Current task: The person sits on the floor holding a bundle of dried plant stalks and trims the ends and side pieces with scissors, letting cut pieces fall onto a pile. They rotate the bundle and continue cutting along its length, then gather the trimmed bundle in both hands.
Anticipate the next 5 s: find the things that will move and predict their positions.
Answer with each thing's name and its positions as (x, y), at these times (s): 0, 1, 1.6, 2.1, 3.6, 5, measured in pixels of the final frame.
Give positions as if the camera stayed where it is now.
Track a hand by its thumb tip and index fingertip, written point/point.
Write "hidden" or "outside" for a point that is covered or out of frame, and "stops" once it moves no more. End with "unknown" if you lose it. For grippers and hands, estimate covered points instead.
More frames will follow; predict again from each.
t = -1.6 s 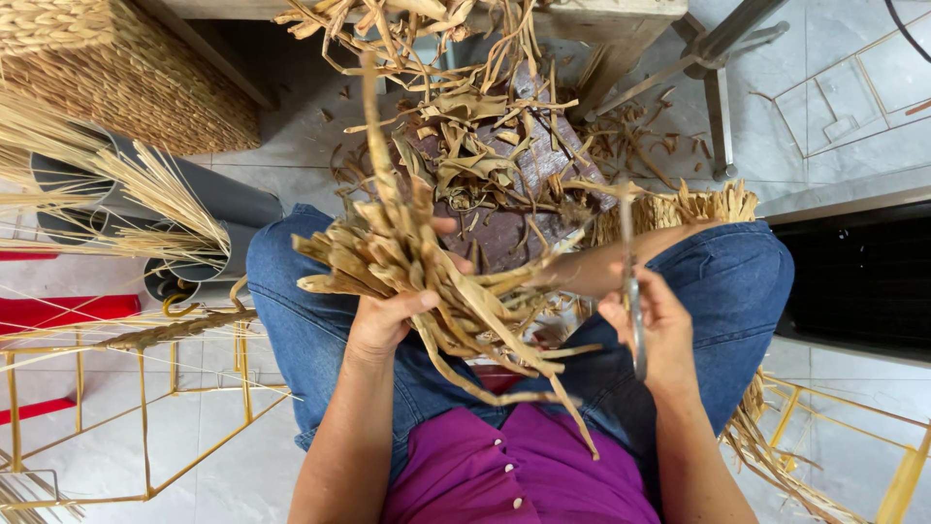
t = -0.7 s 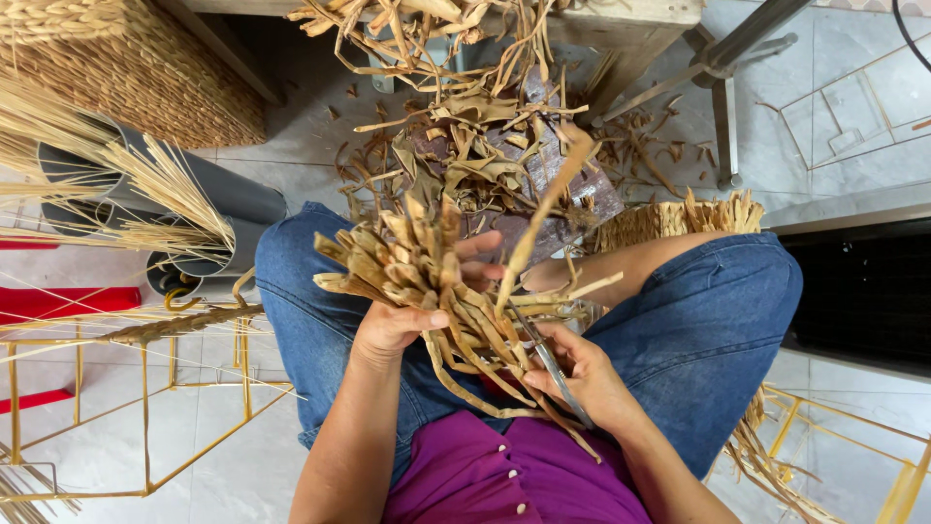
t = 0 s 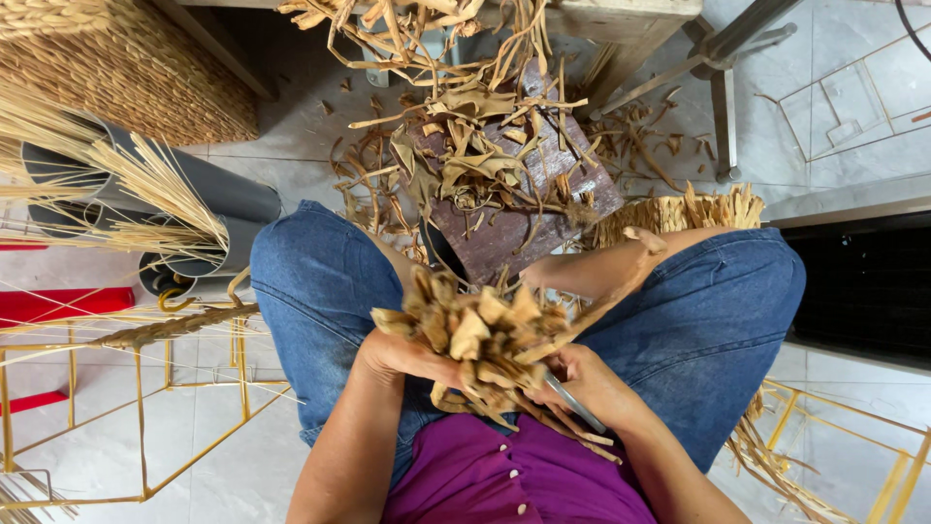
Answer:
bundle of dried plant stalks: (480, 349) (541, 358) (491, 291) (487, 289) (537, 302) (307, 323)
metal scissors: (560, 390) hidden (611, 321) (627, 298) (614, 246) (561, 239)
left hand: (459, 377)/(502, 309) (567, 376)/(576, 346) (514, 307)/(509, 268) (514, 304)/(509, 270) (559, 334)/(554, 307) (287, 361)/(298, 334)
right hand: (530, 398)/(515, 356) (561, 337)/(547, 348) (586, 342)/(585, 294) (596, 313)/(598, 287) (588, 279)/(588, 233) (572, 254)/(575, 235)

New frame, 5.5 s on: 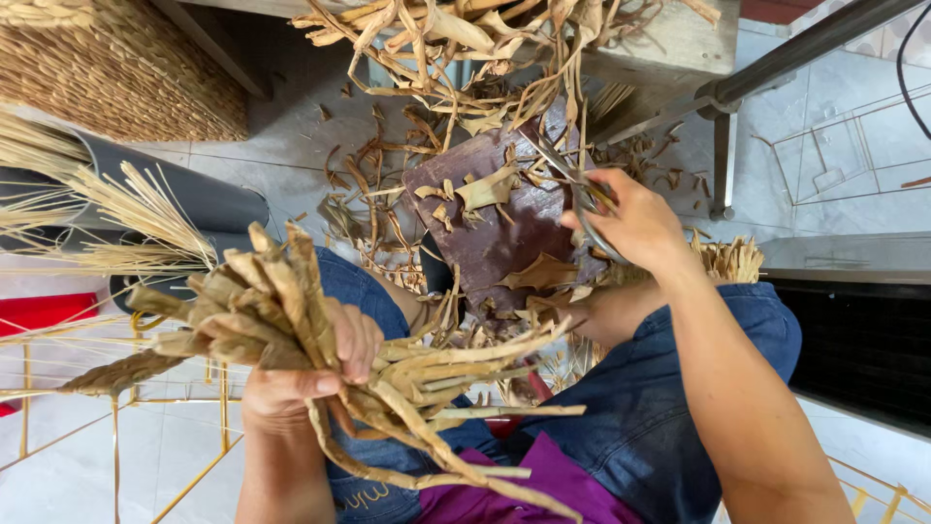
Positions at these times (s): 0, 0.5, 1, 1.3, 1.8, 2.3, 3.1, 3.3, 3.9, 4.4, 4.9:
bundle of dried plant stalks: (337, 357) (353, 347) (347, 343) (346, 342) (345, 333) (356, 328) (372, 317) (373, 316) (417, 303) (445, 277) (416, 277)
metal scissors: (576, 186) (618, 180) (573, 136) (563, 141) (618, 123) (698, 304) (622, 294) (599, 255) (575, 302) (556, 393) (573, 363)
left hand: (327, 388)/(332, 359) (347, 371)/(351, 334) (344, 372)/(347, 336) (339, 368)/(344, 331) (341, 355)/(348, 317) (358, 349)/(361, 315) (379, 330)/(382, 298) (381, 330)/(385, 301) (433, 296)/(439, 277) (424, 247)/(436, 222) (398, 270)/(401, 241)
right hand: (566, 221)/(594, 178) (605, 198)/(637, 182) (547, 160)/(599, 128) (553, 158)/(573, 134) (604, 178)/(613, 117) (701, 324)/(676, 314) (639, 312)/(601, 306) (615, 254)/(587, 267) (562, 326)/(564, 299) (544, 424)/(562, 374) (570, 408)/(567, 352)

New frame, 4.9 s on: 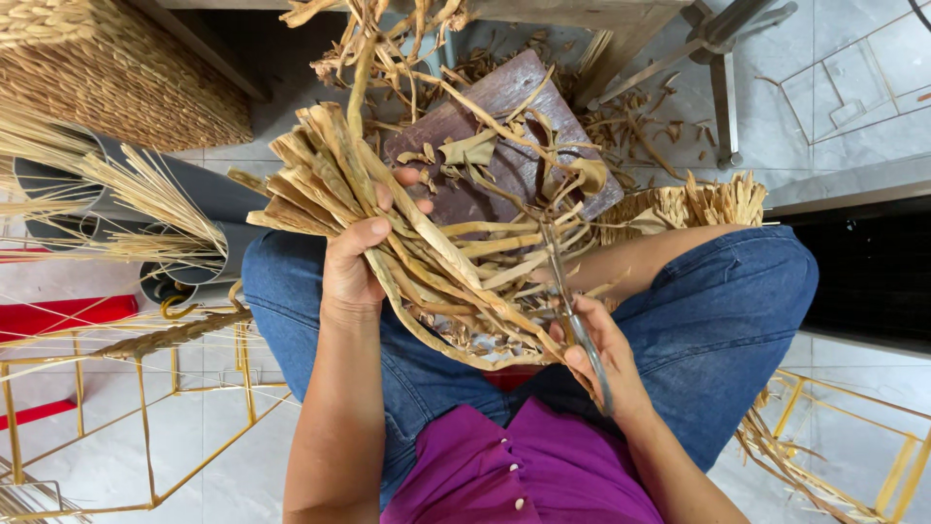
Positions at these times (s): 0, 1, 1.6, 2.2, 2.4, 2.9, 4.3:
bundle of dried plant stalks: (400, 233) (449, 258) (442, 262) (454, 254) (457, 253) (479, 279) (482, 281)
metal scissors: (570, 313) (540, 296) (536, 308) (538, 315) (594, 315) (609, 288) (582, 200)
left hand: (381, 226)/(384, 201) (464, 289)/(479, 222) (447, 275)/(450, 243) (477, 271)/(468, 215) (470, 272)/(462, 220) (488, 301)/(490, 265) (501, 304)/(499, 264)
right hand: (569, 354)/(566, 305) (514, 317)/(544, 269) (530, 339)/(544, 299) (538, 346)/(551, 310) (575, 344)/(593, 297) (601, 338)/(605, 274) (557, 235)/(572, 199)

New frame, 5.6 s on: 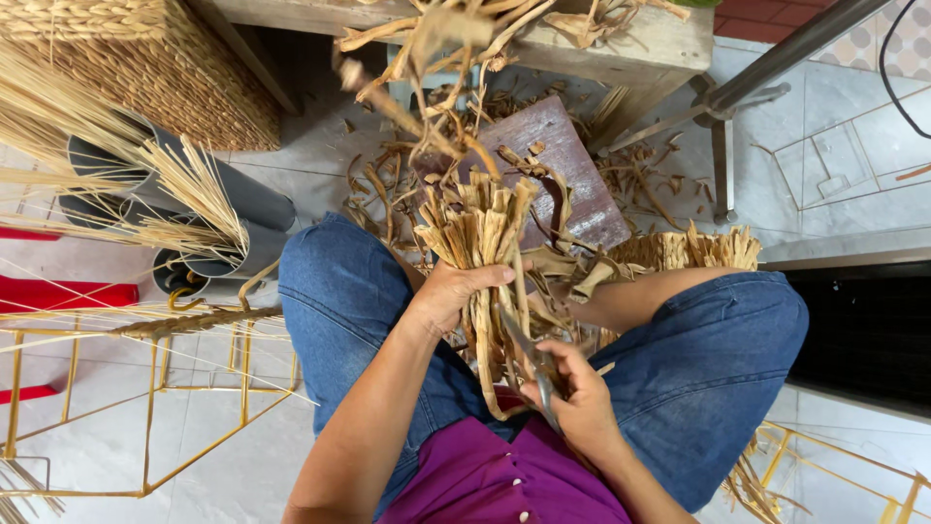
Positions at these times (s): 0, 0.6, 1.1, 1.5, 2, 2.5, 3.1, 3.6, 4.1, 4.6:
bundle of dried plant stalks: (483, 269) (472, 315) (473, 316) (453, 312) (450, 317) (445, 283) (481, 307) (478, 308) (423, 262) (362, 260)
metal scissors: (534, 364) (591, 316) (639, 264) (607, 324) (595, 274) (675, 245) (574, 292) (582, 289) (641, 264) (677, 324)
left hand: (511, 274)/(512, 233) (471, 361)/(510, 302) (473, 353)/(504, 294) (454, 357)/(485, 303) (446, 364)/(492, 303) (465, 306)/(466, 260) (488, 336)/(500, 282) (485, 342)/(496, 287) (449, 273)/(447, 220) (344, 278)/(328, 249)
right hand: (525, 390)/(538, 348) (578, 336)/(563, 302) (611, 294)/(611, 257) (590, 348)/(586, 319) (604, 297)/(554, 278) (621, 280)/(677, 236) (550, 333)/(566, 270) (566, 326)/(571, 276) (617, 297)/(612, 277) (669, 354)/(648, 325)

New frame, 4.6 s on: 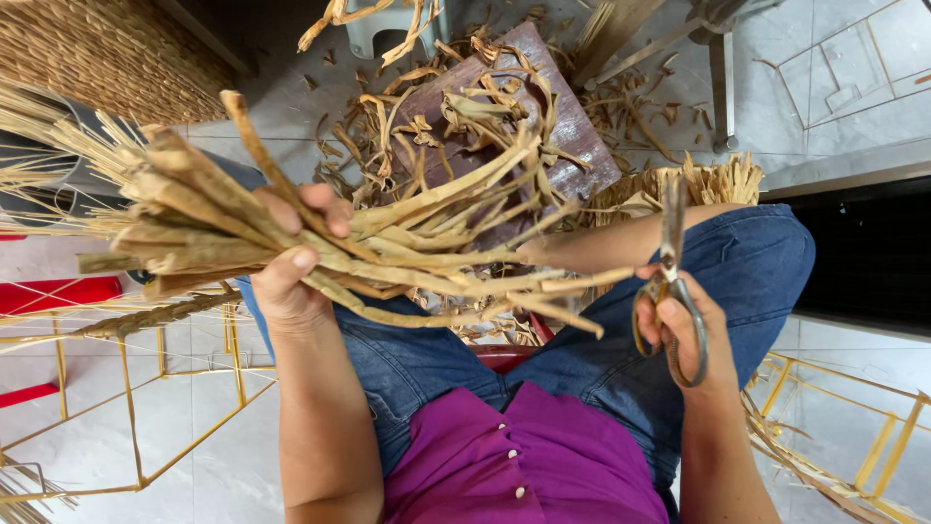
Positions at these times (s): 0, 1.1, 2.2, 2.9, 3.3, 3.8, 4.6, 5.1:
bundle of dried plant stalks: (327, 236) (290, 226) (208, 189) (209, 206) (247, 185) (486, 91) (585, 143) (605, 144)
metal scissors: (669, 277) (569, 280) (554, 240) (611, 168) (539, 157) stops
left hand: (310, 257)/(289, 227) (204, 229)/(190, 212) (124, 198)/(76, 166) (126, 206)/(91, 179) (239, 168)/(161, 129) (545, 91)/(521, 19) (578, 260)/(578, 244) (587, 249)/(570, 241)
right hand: (665, 301)/(643, 272) (587, 312)/(543, 272) (540, 263)/(557, 219) (596, 149)/(607, 141) (549, 183)/(577, 126) (490, 278)/(511, 139) (550, 195)/(553, 145) (556, 202)/(560, 167)

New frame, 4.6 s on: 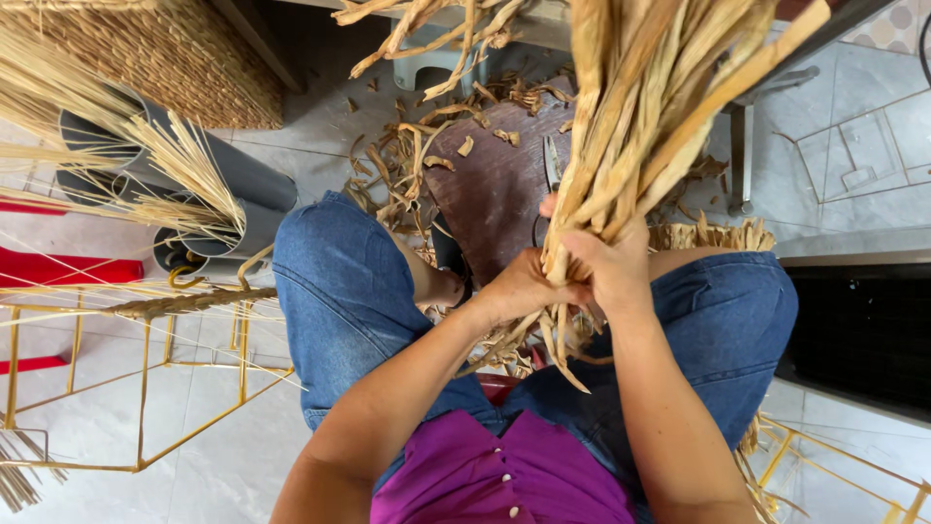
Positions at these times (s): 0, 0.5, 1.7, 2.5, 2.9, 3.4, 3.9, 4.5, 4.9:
bundle of dried plant stalks: (604, 189) (623, 193) (612, 239) (333, 252) (379, 178) (369, 208) (303, 250) (446, 309) (337, 193)
left hand: (586, 300)/(587, 284) (595, 290)/(580, 280) (521, 271)/(524, 203) (359, 237)/(351, 241) (418, 167)/(407, 151) (392, 201)/(393, 210) (214, 141)/(220, 154) (234, 115)/(244, 132) (280, 126)/(290, 144)
right hand: (566, 233)/(574, 188) (571, 241)/(578, 209) (612, 236)/(588, 216) (475, 297)/(458, 298) (517, 275)/(535, 188) (409, 324)/(413, 246) (677, 175)/(678, 162) (601, 199)/(599, 183) (628, 152)/(627, 143)

